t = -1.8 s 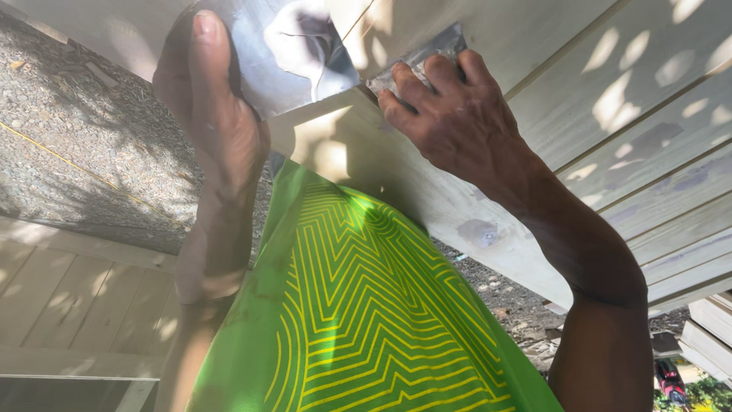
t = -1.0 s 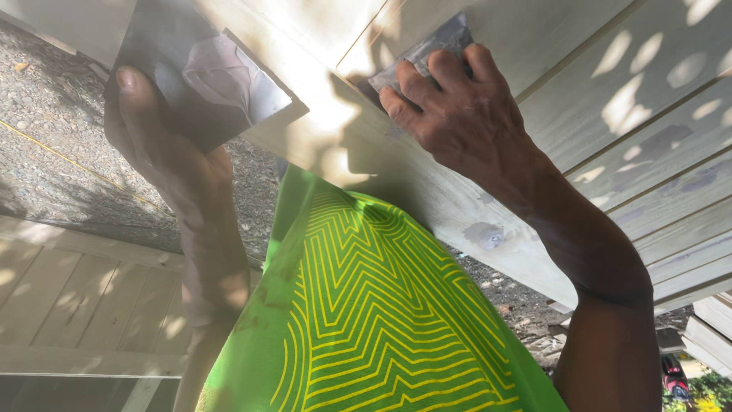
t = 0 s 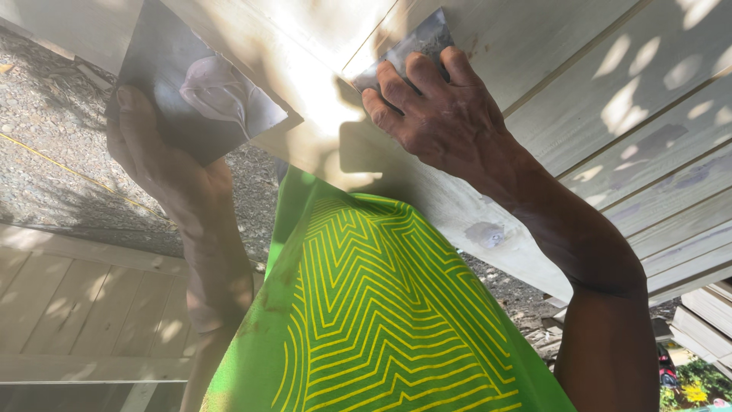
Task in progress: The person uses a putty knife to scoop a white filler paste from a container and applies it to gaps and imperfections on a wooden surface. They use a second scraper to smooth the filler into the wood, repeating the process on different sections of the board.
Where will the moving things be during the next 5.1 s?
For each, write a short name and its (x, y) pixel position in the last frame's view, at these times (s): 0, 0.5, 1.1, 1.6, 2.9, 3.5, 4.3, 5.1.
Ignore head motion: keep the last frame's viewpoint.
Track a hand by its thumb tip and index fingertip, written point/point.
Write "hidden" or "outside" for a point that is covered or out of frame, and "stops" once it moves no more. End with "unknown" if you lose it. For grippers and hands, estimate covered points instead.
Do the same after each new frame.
wide metal scraper with a blob of filler: (194, 82) (193, 84) (184, 81) (207, 80) (229, 86) (242, 89) (231, 124) (335, 226)
small blue-grey putty knife: (403, 55) (406, 64) (421, 65) (442, 84) (471, 109) (494, 139) (494, 110) (437, 242)
left hand: (123, 101)/(129, 76) (186, 108)/(135, 102) (160, 101)/(66, 92) (211, 94)/(130, 78) (225, 112)/(202, 88) (224, 108)/(198, 89) (228, 144)/(183, 131) (298, 228)/(327, 204)
right hand: (393, 104)/(379, 91) (398, 111)/(381, 95) (413, 117)/(391, 102) (422, 132)/(421, 124) (459, 157)/(445, 140) (470, 179)/(466, 165) (479, 153)/(466, 137) (447, 248)/(430, 244)

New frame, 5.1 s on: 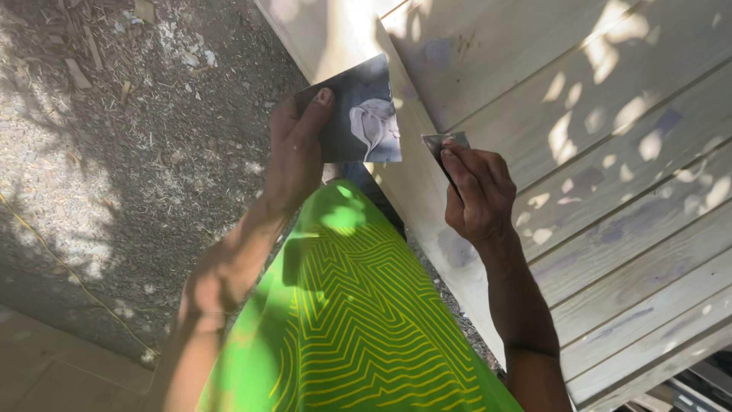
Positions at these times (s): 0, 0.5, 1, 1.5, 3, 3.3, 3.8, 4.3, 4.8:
wide metal scraper with a blob of filler: (357, 112) (387, 185) (451, 154) (392, 130) (349, 177) (365, 174) (382, 173) (395, 176) (385, 184)
small blue-grey putty knife: (446, 154) (458, 197) (497, 188) (485, 133) (478, 136) (467, 142) (501, 188) (491, 176) (502, 197)
left hand: (328, 92)/(353, 95) (381, 164)/(397, 153) (445, 128)/(453, 131) (366, 112)/(375, 133) (326, 167)/(330, 156) (355, 164)/(354, 160) (366, 162)/(374, 149) (383, 172)/(385, 160) (375, 174)/(374, 159)
right hand: (451, 168)/(441, 150) (450, 216)/(427, 213) (492, 208)/(474, 200) (481, 147)/(468, 142) (468, 161)/(461, 150) (467, 165)/(461, 160) (495, 205)/(481, 196) (481, 200)/(478, 196) (496, 220)/(488, 209)

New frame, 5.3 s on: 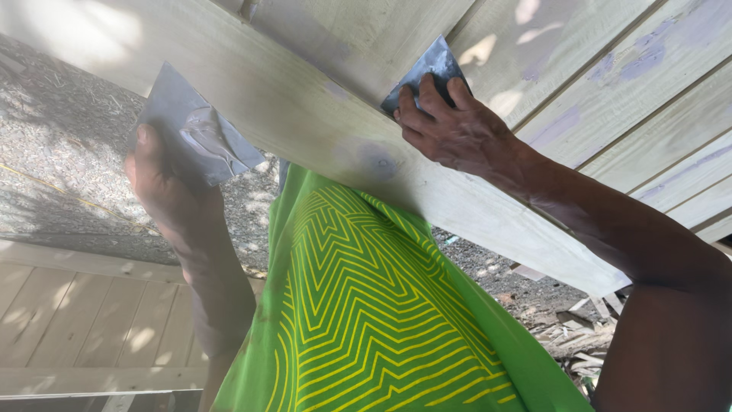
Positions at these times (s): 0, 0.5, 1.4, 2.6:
wide metal scraper with a blob of filler: (194, 126) (197, 135) (204, 131) (362, 226)
small blue-grey putty knife: (426, 80) (425, 89) (405, 58) (447, 249)
left hand: (136, 127)/(189, 124) (137, 132)/(180, 129) (157, 138)/(193, 123) (343, 224)/(365, 191)
right hand: (426, 123)/(412, 106) (416, 128)/(404, 114) (400, 91)/(400, 92) (448, 265)/(429, 256)

